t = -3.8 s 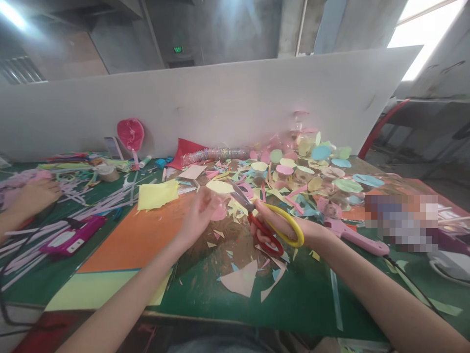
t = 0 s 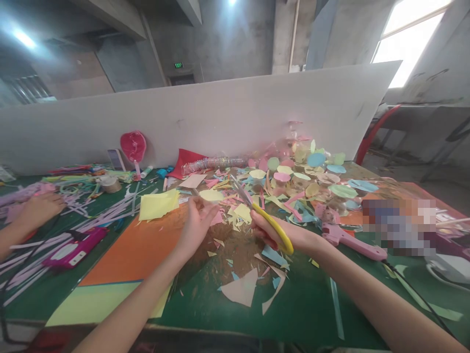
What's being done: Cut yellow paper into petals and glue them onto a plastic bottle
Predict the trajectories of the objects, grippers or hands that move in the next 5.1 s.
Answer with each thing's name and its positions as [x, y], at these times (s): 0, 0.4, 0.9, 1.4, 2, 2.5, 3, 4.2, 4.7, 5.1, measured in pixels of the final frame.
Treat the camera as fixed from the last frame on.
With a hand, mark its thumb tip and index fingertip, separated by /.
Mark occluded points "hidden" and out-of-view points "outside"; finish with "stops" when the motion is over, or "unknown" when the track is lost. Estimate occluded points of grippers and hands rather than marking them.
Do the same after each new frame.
scissors with yellow and red handles: [259, 211] [256, 215] [255, 219] [254, 219] [255, 220] [255, 218] [255, 213] [253, 220] stops
plastic bottle piece topped with yellow paper disc: [211, 201] [211, 200] [218, 204] [217, 204] [219, 205] [222, 206] [207, 203] [216, 205] [217, 206] [208, 204]
left hand: [216, 205]/[204, 204] [214, 204]/[211, 203] [224, 211]/[211, 200] [224, 210]/[210, 201] [224, 211]/[212, 203] [227, 212]/[213, 204] [219, 205]/[202, 197] [222, 210]/[210, 197] [222, 211]/[210, 199] [216, 208]/[202, 196]
right hand: [247, 213]/[264, 234] [246, 216]/[261, 236] [246, 218]/[260, 240] [247, 219]/[259, 244] [246, 215]/[258, 248] [244, 212]/[264, 245] [244, 217]/[257, 235] [243, 218]/[253, 241] [240, 217]/[261, 256] [243, 217]/[250, 244]

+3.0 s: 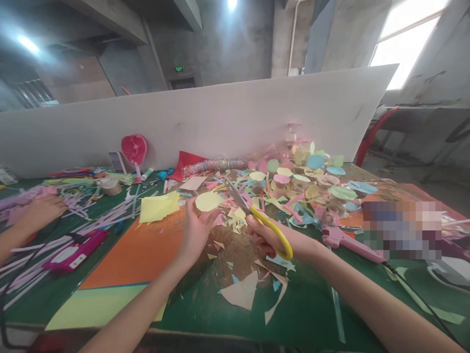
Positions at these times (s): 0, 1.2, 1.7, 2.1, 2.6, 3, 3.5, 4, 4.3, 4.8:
scissors with yellow and red handles: [256, 215] [253, 222] [250, 226] [249, 226] [248, 231] [247, 230] [249, 231] [245, 231] [244, 232] [252, 220]
plastic bottle piece topped with yellow paper disc: [208, 205] [216, 207] [217, 208] [209, 206] [215, 208] [215, 210] [209, 204] [212, 207] [214, 206] [210, 204]
left hand: [220, 208]/[203, 199] [223, 212]/[210, 199] [223, 213]/[211, 201] [217, 211]/[203, 198] [220, 211]/[206, 201] [221, 216]/[207, 207] [218, 212]/[199, 206] [219, 213]/[201, 207] [220, 212]/[204, 207] [218, 210]/[200, 208]
right hand: [245, 220]/[257, 237] [243, 220]/[254, 244] [241, 219]/[262, 258] [243, 219]/[251, 246] [241, 226]/[249, 251] [240, 225]/[252, 251] [240, 226]/[250, 250] [239, 226]/[247, 255] [235, 222]/[249, 256] [246, 208]/[251, 241]

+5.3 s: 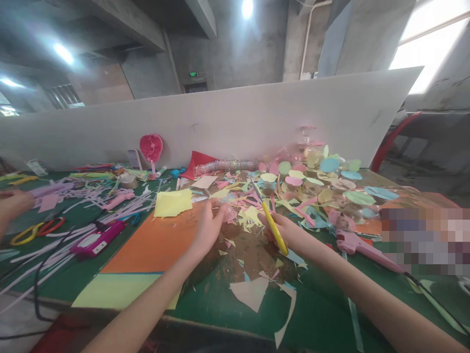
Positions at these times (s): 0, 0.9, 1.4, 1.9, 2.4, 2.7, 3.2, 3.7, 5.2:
scissors with yellow and red handles: [268, 214] [269, 219] [279, 214] stops
plastic bottle piece topped with yellow paper disc: [221, 202] [209, 188] [208, 184] [203, 168] [218, 168] [252, 168] [273, 163] [272, 163] [277, 162]
left hand: [226, 203]/[221, 202] [214, 193]/[212, 190] [214, 189]/[208, 190] [206, 172]/[199, 172] [223, 172]/[216, 172] [255, 174]/[248, 171] [273, 168]/[269, 163] [275, 178]/[269, 167] [206, 185]/[204, 181]
right hand: [256, 216]/[261, 226] [271, 231]/[280, 228] [260, 227]/[265, 235] [247, 236]/[257, 240] [247, 237]/[256, 242] [249, 237]/[256, 243] [249, 236]/[255, 242] [248, 237]/[253, 242] [248, 241]/[254, 245]

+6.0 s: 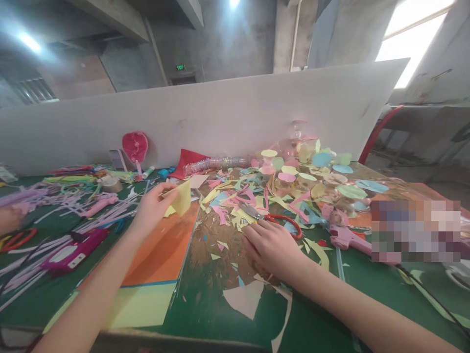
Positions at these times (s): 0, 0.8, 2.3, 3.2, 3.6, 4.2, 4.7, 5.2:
small yellow paper sheet: [181, 199] [246, 220] [244, 210] [249, 216] [250, 217] [252, 220] [252, 214] [249, 214]
left hand: [179, 192]/[179, 191] [236, 200]/[243, 208] [242, 212]/[247, 210] [249, 220]/[247, 226] [249, 219]/[244, 231] [252, 224]/[247, 235] [248, 218]/[244, 231] [249, 218]/[244, 230]
right hand: [245, 237]/[249, 241] [250, 217]/[255, 224] [252, 215]/[252, 220] [254, 209]/[257, 220] [253, 208]/[256, 220] [256, 206]/[258, 217] [243, 224]/[247, 231] [246, 220]/[248, 236]

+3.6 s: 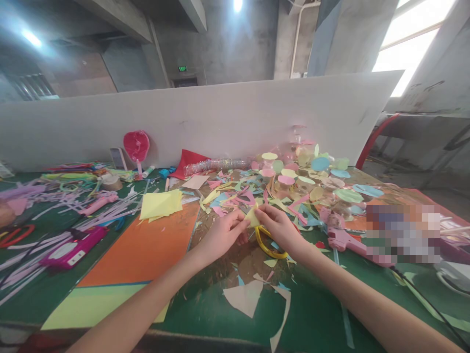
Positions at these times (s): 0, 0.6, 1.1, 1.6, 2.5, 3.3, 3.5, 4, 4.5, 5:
scissors with yellow and red handles: [266, 235] [266, 235] [266, 235] [266, 235] [266, 235] [263, 224] [263, 223] [263, 222] [262, 214] [256, 217]
small yellow paper sheet: [252, 217] [254, 220] [253, 213] [251, 213] [248, 212] [230, 199] [229, 198] [221, 197] [213, 190] [218, 192]
left hand: [250, 220]/[245, 232] [253, 224]/[247, 236] [249, 218]/[244, 232] [250, 219]/[245, 230] [246, 219]/[243, 229] [232, 207]/[228, 214] [231, 207]/[230, 211] [226, 202]/[223, 209] [219, 198]/[218, 205] [225, 201]/[223, 208]
right hand: [254, 209]/[256, 221] [257, 207]/[258, 218] [244, 224]/[248, 231] [247, 221]/[249, 236] [252, 218]/[255, 236] [263, 231]/[272, 224] [263, 231]/[273, 226] [264, 228]/[271, 223] [249, 227]/[264, 214] [245, 226]/[257, 222]

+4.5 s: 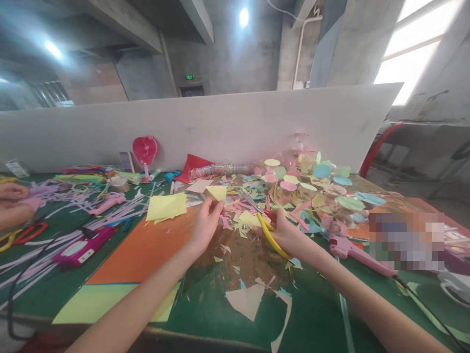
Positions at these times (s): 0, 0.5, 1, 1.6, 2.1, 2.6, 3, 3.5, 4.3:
scissors with yellow and red handles: [264, 218] [259, 221] [257, 225] stops
small yellow paper sheet: [217, 194] [223, 196] [221, 196] [226, 195] [226, 196] [225, 195] [226, 197] [229, 198] [233, 199]
left hand: [224, 201]/[222, 208] [229, 204]/[227, 211] [229, 204]/[227, 209] [231, 205]/[230, 206] [232, 207]/[228, 212] [231, 205]/[229, 208] [232, 206]/[229, 211] [235, 209]/[232, 213] [234, 206]/[232, 216]
right hand: [252, 230]/[266, 219] [248, 229]/[259, 226] [245, 233]/[258, 232] stops

